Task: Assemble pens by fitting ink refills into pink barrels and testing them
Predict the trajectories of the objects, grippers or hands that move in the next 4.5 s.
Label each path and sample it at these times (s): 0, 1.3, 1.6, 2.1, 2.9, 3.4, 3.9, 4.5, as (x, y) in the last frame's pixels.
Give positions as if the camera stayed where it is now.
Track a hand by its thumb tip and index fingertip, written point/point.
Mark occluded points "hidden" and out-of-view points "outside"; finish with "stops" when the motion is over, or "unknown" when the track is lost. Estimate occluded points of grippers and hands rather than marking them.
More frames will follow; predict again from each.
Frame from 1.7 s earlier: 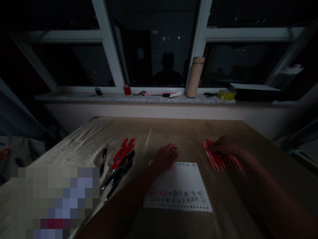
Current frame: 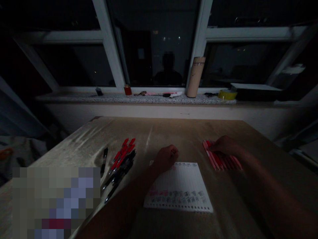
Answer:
red gel pen with clear barrel: hidden (120, 153) (120, 148) (168, 143) (174, 149) stops
left hand: (178, 153)/(178, 154) (122, 150)/(121, 152) (123, 148)/(121, 149) (165, 145)/(169, 147) (163, 149)/(162, 147) (165, 153)/(164, 150) stops
right hand: (208, 148)/(218, 153) (182, 163)/(187, 165) (182, 162)/(187, 165) (187, 140)/(177, 145) (191, 147)/(187, 149) (191, 144)/(187, 148) (194, 143)/(187, 146) (191, 149)/(189, 148)

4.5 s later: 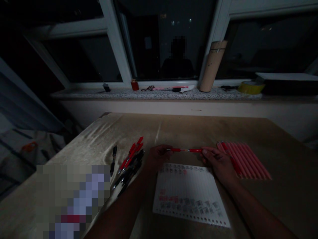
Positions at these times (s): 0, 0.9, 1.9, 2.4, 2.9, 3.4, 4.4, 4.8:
right hand: (203, 151)/(201, 149) (201, 150)/(199, 149) (199, 151)/(199, 139) (199, 152)/(199, 139) (202, 149)/(197, 146) (202, 149)/(197, 144) (202, 148)/(198, 151) (203, 148)/(200, 153)

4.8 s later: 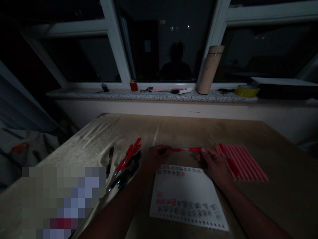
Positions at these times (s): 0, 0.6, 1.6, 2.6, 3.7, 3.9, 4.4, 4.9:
red gel pen with clear barrel: (184, 150) (185, 153) (184, 153) (187, 158) (188, 156) (187, 157) (187, 157) (190, 156)
right hand: (202, 150)/(199, 155) (198, 154)/(197, 156) (196, 156)/(194, 154) (187, 161)/(183, 160) (186, 160)/(181, 156) (186, 161)/(182, 157) (186, 160)/(182, 155) (188, 159)/(184, 155)

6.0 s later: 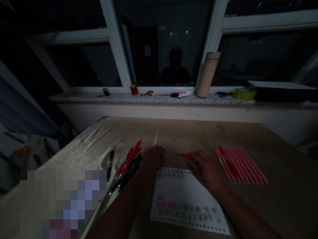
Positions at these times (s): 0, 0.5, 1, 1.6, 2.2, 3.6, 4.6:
red gel pen with clear barrel: (191, 158) (190, 158) (191, 157) (191, 158) (191, 157) (191, 155) (181, 154)
left hand: (162, 155)/(164, 152) (173, 155)/(174, 154) (161, 150)/(163, 151) (170, 154)/(171, 151) (170, 154)/(170, 154) (163, 147)/(165, 149) (174, 156)/(174, 153)

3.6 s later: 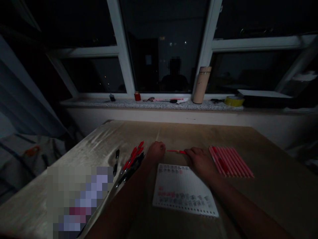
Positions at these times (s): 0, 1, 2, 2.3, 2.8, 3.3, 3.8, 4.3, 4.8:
red gel pen with clear barrel: (188, 153) (179, 152) stops
left hand: (163, 147)/(165, 149) (173, 154)/(173, 152) (175, 155)/(175, 152) (177, 154)/(176, 155) (176, 152)/(175, 157) (173, 149)/(174, 157) (173, 149)/(174, 157) (174, 149)/(172, 161) (170, 147)/(166, 160)
right hand: (190, 157)/(184, 152) (187, 156)/(184, 153) (185, 157)/(182, 155) (183, 158)/(181, 157) (183, 159)/(181, 158) (184, 158)/(181, 155) (184, 158)/(181, 153) (184, 157)/(184, 156) (186, 157)/(185, 156)

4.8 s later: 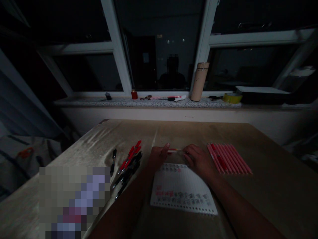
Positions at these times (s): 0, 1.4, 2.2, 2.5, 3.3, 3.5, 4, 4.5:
left hand: (168, 145)/(164, 159) (176, 152)/(175, 152) (170, 159)/(171, 155) (170, 159)/(171, 158) (172, 158)/(172, 159) (172, 158)/(172, 158) (167, 157)/(168, 157) (169, 157)/(170, 157)
right hand: (184, 155)/(183, 155) (189, 151)/(186, 147) (186, 161)/(180, 158) (186, 161)/(177, 157) (186, 159)/(176, 155) (186, 158)/(177, 155) (188, 157)/(183, 156) (186, 158)/(184, 158)

